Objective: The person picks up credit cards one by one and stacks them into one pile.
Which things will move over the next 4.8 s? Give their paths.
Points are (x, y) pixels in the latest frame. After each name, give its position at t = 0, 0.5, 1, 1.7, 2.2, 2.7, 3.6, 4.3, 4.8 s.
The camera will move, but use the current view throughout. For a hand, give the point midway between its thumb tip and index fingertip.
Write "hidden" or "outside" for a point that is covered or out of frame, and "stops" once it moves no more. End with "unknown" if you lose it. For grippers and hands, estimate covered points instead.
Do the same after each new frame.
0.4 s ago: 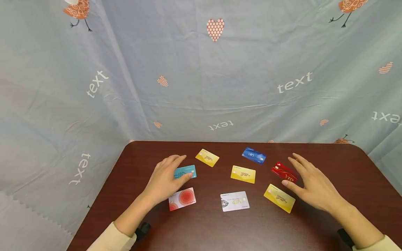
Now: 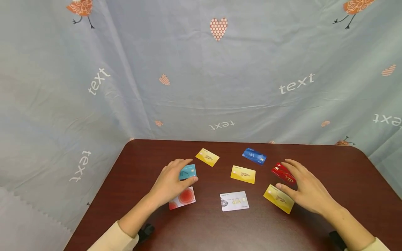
white VIP card: (235, 202) (235, 202) (235, 202) (235, 202) (235, 202) (234, 201) (234, 201) (235, 202) (235, 211)
left hand: (187, 168) (193, 175) (200, 184) (206, 194) (212, 200) (214, 202) (213, 203) (213, 200) (214, 207)
right hand: (269, 174) (260, 177) (250, 184) (239, 194) (236, 198) (235, 200) (235, 200) (235, 195) (236, 204)

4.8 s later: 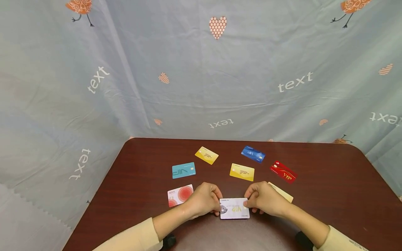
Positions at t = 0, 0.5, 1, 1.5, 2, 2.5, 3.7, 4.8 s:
white VIP card: (234, 208) (234, 216) (234, 218) (234, 219) (235, 220) stops
left hand: (213, 205) (213, 212) (213, 214) (213, 215) (212, 216) (211, 216) (198, 197) (163, 183)
right hand: (235, 201) (235, 210) (235, 213) (235, 213) (236, 215) (236, 216) (233, 196) (202, 180)

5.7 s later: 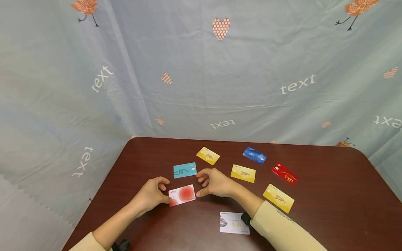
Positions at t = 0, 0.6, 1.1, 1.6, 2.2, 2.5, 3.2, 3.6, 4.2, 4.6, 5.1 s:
white card with red circles: (182, 195) (182, 195) (182, 195) (181, 195) (181, 194) (181, 194) (183, 192) (186, 192) (194, 190) (200, 190) (209, 189)
left hand: (164, 191) (166, 195) (165, 197) (165, 197) (164, 198) (163, 197) (164, 191) (167, 191) (175, 188) (181, 187) (190, 186)
right hand: (188, 185) (184, 189) (184, 191) (184, 192) (183, 192) (183, 190) (184, 186) (188, 186) (195, 185) (202, 184) (210, 184)

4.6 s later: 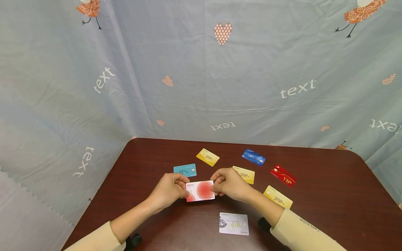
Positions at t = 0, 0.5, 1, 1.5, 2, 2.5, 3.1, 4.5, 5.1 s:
white card with red circles: (200, 191) (209, 190) (217, 196) (225, 201) (231, 209) (234, 216) (235, 220) (234, 223) (234, 224)
left hand: (181, 188) (190, 187) (199, 191) (207, 196) (212, 202) (214, 208) (215, 214) (212, 216) (212, 216)
right hand: (202, 185) (210, 185) (219, 190) (227, 196) (233, 203) (234, 209) (235, 215) (234, 218) (234, 218)

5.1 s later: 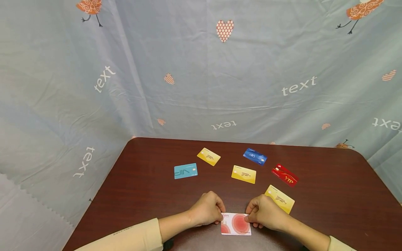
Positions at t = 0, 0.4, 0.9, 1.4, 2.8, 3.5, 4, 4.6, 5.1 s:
left hand: (214, 216) (214, 216) (214, 216) (219, 199) (255, 177) (262, 181) (264, 185) (261, 191) (260, 191)
right hand: (236, 218) (236, 218) (237, 218) (243, 207) (281, 192) (283, 195) (282, 200) (280, 203) (279, 204)

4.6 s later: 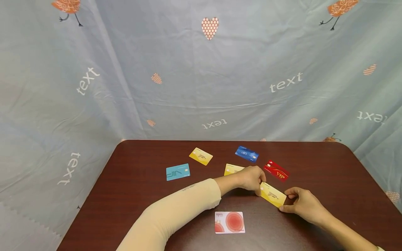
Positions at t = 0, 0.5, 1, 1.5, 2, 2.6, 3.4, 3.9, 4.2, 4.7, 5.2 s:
yellow VIP card: (273, 195) (272, 194) (273, 194) (273, 195) (274, 193) (271, 191) (265, 193) (256, 195) (252, 198) (244, 201) (239, 205)
left hand: (253, 188) (253, 188) (253, 189) (252, 187) (255, 185) (252, 183) (245, 184) (237, 186) (233, 190) (225, 193) (218, 198)
right hand: (272, 199) (272, 200) (272, 199) (273, 196) (274, 195) (271, 191) (265, 191) (256, 191) (252, 194) (244, 197) (239, 198)

